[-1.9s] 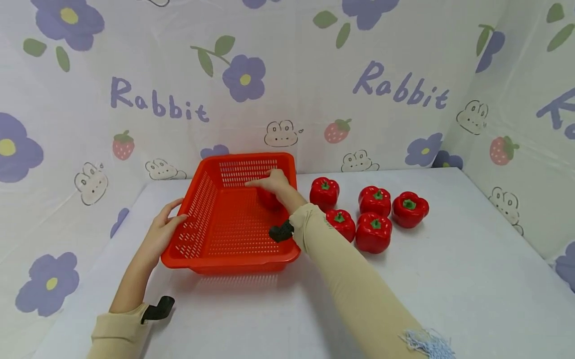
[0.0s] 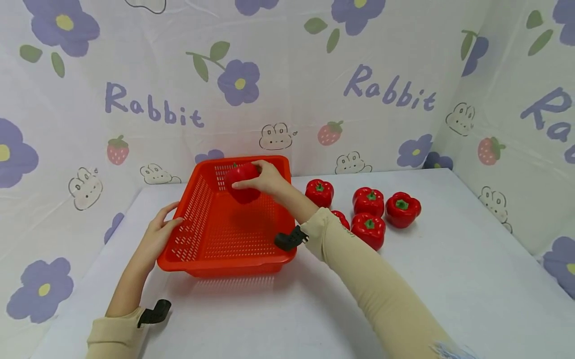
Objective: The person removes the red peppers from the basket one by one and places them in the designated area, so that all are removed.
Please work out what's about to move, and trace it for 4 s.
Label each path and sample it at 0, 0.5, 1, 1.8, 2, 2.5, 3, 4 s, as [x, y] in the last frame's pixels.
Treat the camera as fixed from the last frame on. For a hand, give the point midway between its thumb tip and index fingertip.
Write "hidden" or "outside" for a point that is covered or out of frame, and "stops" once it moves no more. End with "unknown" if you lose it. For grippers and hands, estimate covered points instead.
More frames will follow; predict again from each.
red bell pepper: [243, 182] [255, 177] [276, 177] [333, 184] [350, 186] [402, 209] [414, 231] [415, 242]
right hand: [253, 174] [265, 170] [285, 171] [340, 175] [355, 178] [399, 201] [413, 220] [411, 228]

